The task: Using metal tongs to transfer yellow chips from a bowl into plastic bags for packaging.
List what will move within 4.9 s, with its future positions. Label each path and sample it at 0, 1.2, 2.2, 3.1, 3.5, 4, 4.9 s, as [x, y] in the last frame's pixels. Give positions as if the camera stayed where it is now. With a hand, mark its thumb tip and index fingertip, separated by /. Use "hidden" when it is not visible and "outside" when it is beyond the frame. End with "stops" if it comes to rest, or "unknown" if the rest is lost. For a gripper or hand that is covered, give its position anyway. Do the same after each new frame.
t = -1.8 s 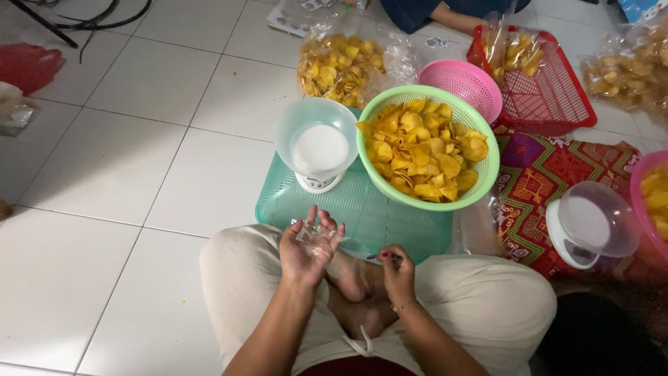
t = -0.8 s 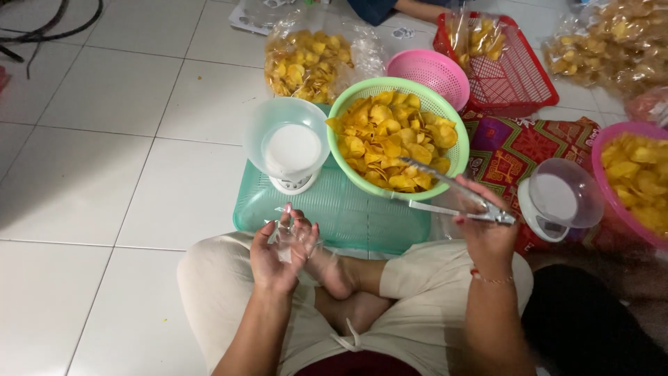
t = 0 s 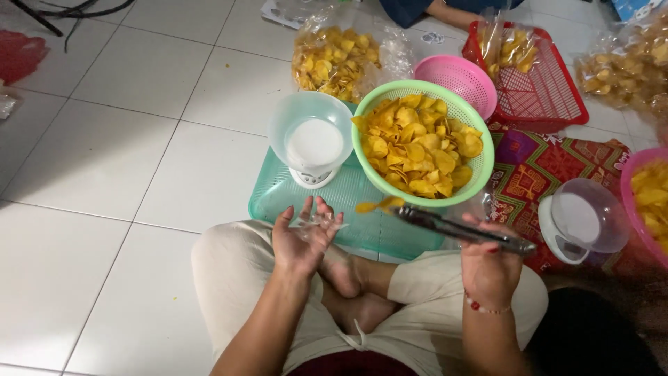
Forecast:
metal tongs: [462, 229] [362, 289] [356, 292] [355, 286] [385, 307] [374, 294] [369, 294]
small clear plastic bag: [316, 227] [315, 238] [317, 242] [325, 248] [301, 242] [317, 250] [320, 254]
round yellow chip: [379, 205] [310, 230] [311, 230] [309, 222] [268, 213] [299, 221] [305, 228]
left hand: [290, 208]/[306, 198] [293, 214]/[301, 203] [300, 216]/[308, 206] [312, 226]/[320, 206] [269, 216]/[270, 194] [294, 223]/[303, 197] [290, 228]/[296, 200]
right hand: [489, 240]/[486, 223] [361, 311]/[370, 298] [354, 315]/[363, 301] [349, 309]/[359, 297] [380, 336]/[398, 310] [372, 322]/[384, 305] [369, 321]/[380, 303]

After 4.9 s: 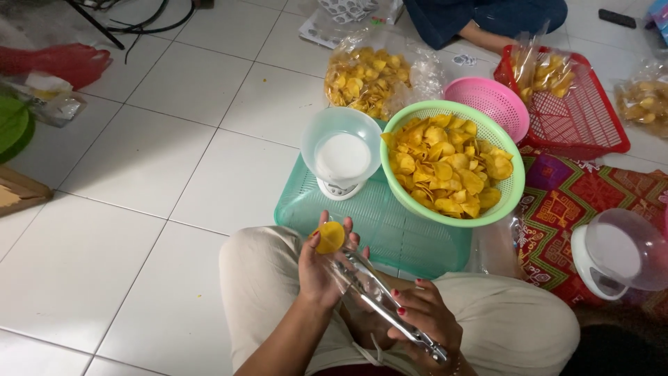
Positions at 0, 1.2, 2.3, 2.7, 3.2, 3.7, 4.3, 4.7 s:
metal tongs: [389, 307] [380, 305] [382, 300] [386, 307] [431, 283] [442, 254] [447, 295] [414, 300]
small clear plastic bag: [342, 263] [350, 270] [352, 272] [332, 254] [318, 246] [323, 249] [331, 249] [347, 264]
round yellow chip: [330, 237] [335, 238] [339, 233] [312, 220] [296, 218] [299, 219] [312, 224] [334, 236]
left hand: [316, 235]/[323, 209] [331, 240]/[336, 215] [341, 245]/[360, 242] [313, 228]/[330, 224] [295, 225]/[306, 220] [306, 230]/[315, 220] [315, 230]/[320, 228] [335, 245]/[351, 238]
right hand: [387, 335]/[400, 318] [376, 326]/[385, 314] [377, 319]/[385, 310] [383, 332]/[394, 317] [465, 305]/[451, 262] [487, 264]/[456, 258] [450, 320]/[470, 292] [412, 319]/[425, 305]

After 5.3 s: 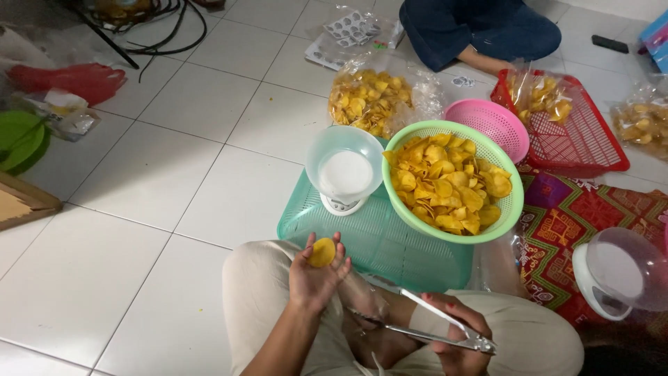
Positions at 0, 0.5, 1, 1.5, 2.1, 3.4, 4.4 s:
metal tongs: [430, 322] [484, 202] [468, 188] [481, 199] [500, 198] [519, 223] [429, 282]
small clear plastic bag: [342, 282] [344, 282] [346, 286] [346, 286] [345, 283] [330, 263] [356, 251]
round yellow chip: [322, 252] [323, 255] [327, 255] [325, 256] [322, 252] [309, 238] [333, 224]
yellow chip: hidden hidden hidden hidden hidden [445, 185] [358, 247]
left hand: [312, 248]/[312, 233] [312, 250]/[312, 239] [316, 251]/[318, 236] [314, 252]/[317, 238] [311, 248]/[315, 232] [294, 235]/[300, 224] [318, 230]/[317, 208]
right hand: [435, 348]/[447, 309] [484, 209]/[515, 191] [460, 195]/[484, 174] [467, 208]/[498, 186] [486, 201]/[508, 190] [507, 224]/[521, 216] [420, 287]/[431, 278]

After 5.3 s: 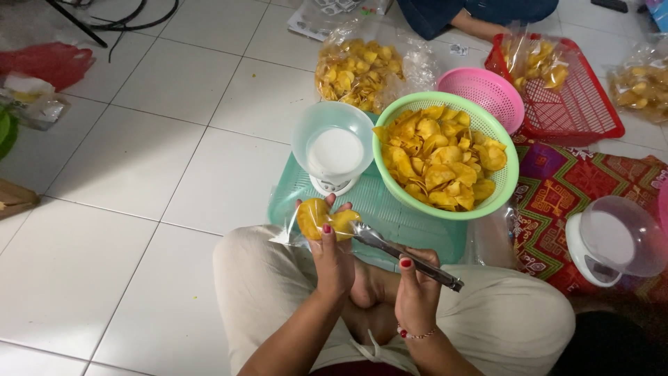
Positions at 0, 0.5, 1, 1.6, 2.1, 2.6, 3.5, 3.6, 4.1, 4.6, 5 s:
metal tongs: [407, 257] [402, 257] [395, 264] [390, 268] [396, 271] [399, 272] [374, 279] [377, 280] [396, 274] [389, 280] [378, 278]
small clear plastic bag: [329, 230] [330, 231] [323, 229] [325, 232] [326, 232] [316, 224] [331, 247] [330, 247] [326, 238] [319, 247] [332, 261]
round yellow chip: [312, 215] [307, 214] [294, 211] [299, 212] [299, 208] [286, 196] [296, 203] [290, 203] [293, 200] [277, 211] [298, 224]
yellow chip: [344, 223] [340, 223] [330, 223] [329, 226] [328, 225] [303, 217] [313, 222] [309, 221] [307, 214] [294, 224] [308, 236]
left hand: [325, 227]/[300, 199] [337, 226]/[340, 205] [321, 224]/[312, 203] [321, 226]/[322, 207] [320, 225]/[321, 205] [318, 224]/[312, 208] [327, 228]/[325, 215] [324, 227]/[320, 212] [317, 227]/[315, 204] [268, 217]/[264, 192] [288, 223]/[285, 203]
right hand: [404, 263]/[408, 255] [400, 264]/[403, 256] [386, 274]/[398, 260] [382, 279]/[395, 263] [382, 282]/[396, 266] [386, 284]/[401, 264] [347, 308]/[359, 267] [354, 302]/[364, 269] [375, 284]/[376, 281] [365, 294]/[368, 288] [373, 287]/[378, 271]

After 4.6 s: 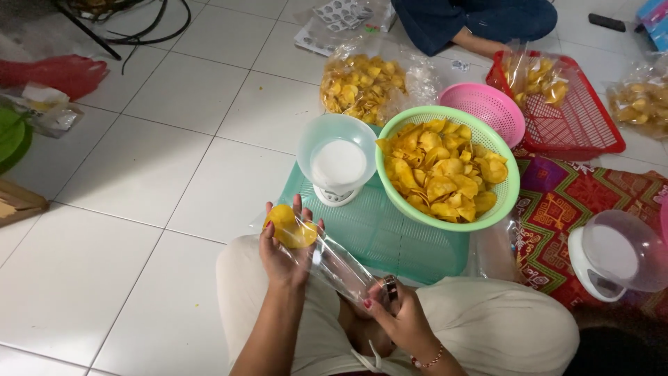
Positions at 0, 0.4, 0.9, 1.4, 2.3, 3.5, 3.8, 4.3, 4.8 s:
metal tongs: [390, 290] [380, 288] [401, 297] [429, 290] [420, 266] [400, 296] [414, 287] [489, 177] [458, 183]
small clear plastic bag: [322, 256] [334, 270] [353, 284] [344, 284] [345, 288] [352, 296] stops
round yellow chip: [281, 219] [301, 232] [324, 244] [314, 241] [317, 244] [333, 251] [330, 248] stops
yellow chip: [297, 233] [311, 245] [332, 252] [320, 248] [323, 252] [338, 261] [335, 260] stops
left hand: [272, 225]/[269, 201] [292, 231]/[289, 212] [308, 236]/[324, 229] [302, 235]/[313, 228] [306, 238]/[321, 229] [325, 246]/[341, 239] [322, 245]/[337, 237] stops
right hand: [367, 304]/[370, 298] [375, 297]/[379, 280] [386, 298]/[385, 289] [419, 289]/[418, 262] [439, 265]/[430, 246] [390, 305]/[400, 300] [411, 294]/[431, 252] [500, 176]/[531, 168] [446, 186]/[480, 167]

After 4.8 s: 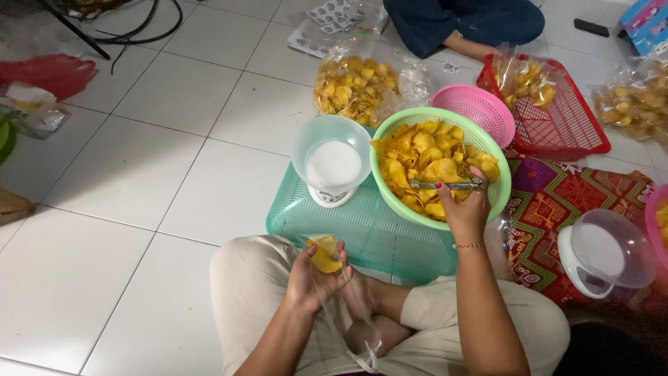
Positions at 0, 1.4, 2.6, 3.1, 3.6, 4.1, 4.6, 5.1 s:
metal tongs: [451, 184] [508, 198] [489, 217] [507, 217] [493, 284] [436, 282] [421, 282] [436, 291]
small clear plastic bag: [344, 295] [333, 293] [331, 294] [325, 283] [311, 230] [339, 245] [341, 247] [335, 242]
round yellow chip: [323, 251] [317, 251] [311, 252] [301, 246] [263, 206] [303, 209] [307, 212] [293, 212]
yellow chip: [328, 261] [321, 261] [315, 262] [306, 254] [282, 215] [324, 225] [330, 230] [313, 225]
half-moon yellow chip: hidden hidden hidden [444, 172] [396, 241] [356, 247] [354, 240] [325, 234]
left hand: [314, 247]/[329, 239] [306, 245]/[326, 239] [301, 246]/[319, 243] [288, 242]/[307, 235] [256, 218]/[268, 194] [296, 224]/[311, 198] [303, 228]/[317, 202] [284, 222]/[303, 202]
right hand: [439, 187]/[473, 168] [496, 195]/[506, 187] [471, 213]/[483, 205] [491, 212]/[501, 207] [490, 289]/[488, 273] [426, 285]/[427, 272] [409, 285]/[412, 271] [422, 300]/[430, 275]

